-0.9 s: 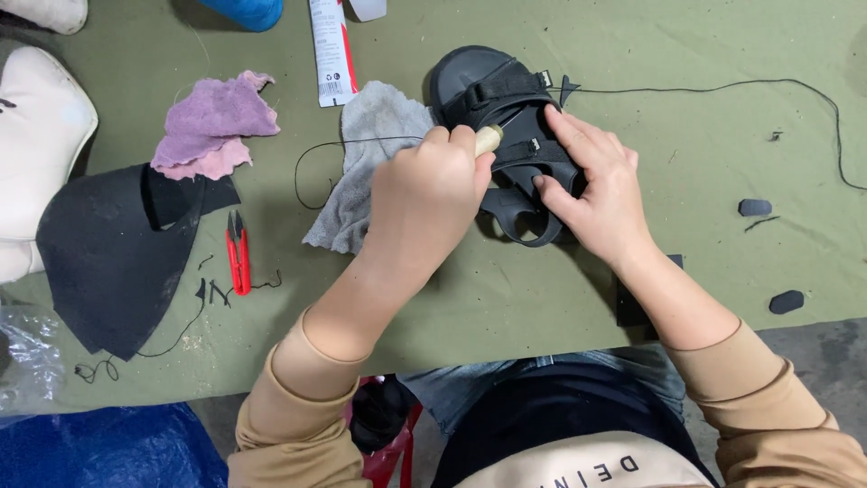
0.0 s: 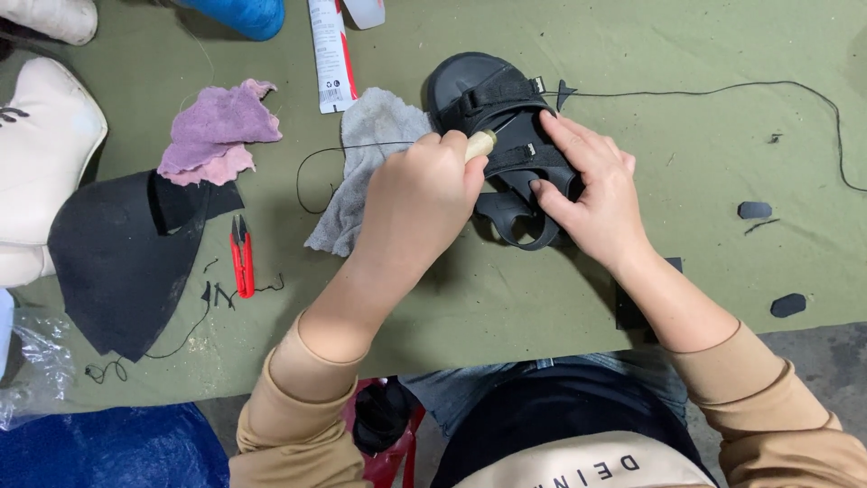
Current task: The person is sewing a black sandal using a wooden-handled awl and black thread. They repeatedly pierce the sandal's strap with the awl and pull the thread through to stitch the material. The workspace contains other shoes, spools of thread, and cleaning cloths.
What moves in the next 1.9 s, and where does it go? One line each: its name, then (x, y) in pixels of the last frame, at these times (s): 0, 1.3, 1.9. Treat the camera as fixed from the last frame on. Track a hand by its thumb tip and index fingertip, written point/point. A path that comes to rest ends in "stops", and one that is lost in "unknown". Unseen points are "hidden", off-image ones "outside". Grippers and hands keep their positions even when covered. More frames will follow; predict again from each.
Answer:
wooden-handled awl: (478, 145) (498, 128) (488, 129)
left hand: (474, 159)/(454, 168) (501, 141)/(470, 151) (480, 144)/(462, 141)
right hand: (535, 188)/(543, 116) (540, 187)/(585, 102) (544, 183)/(562, 108)

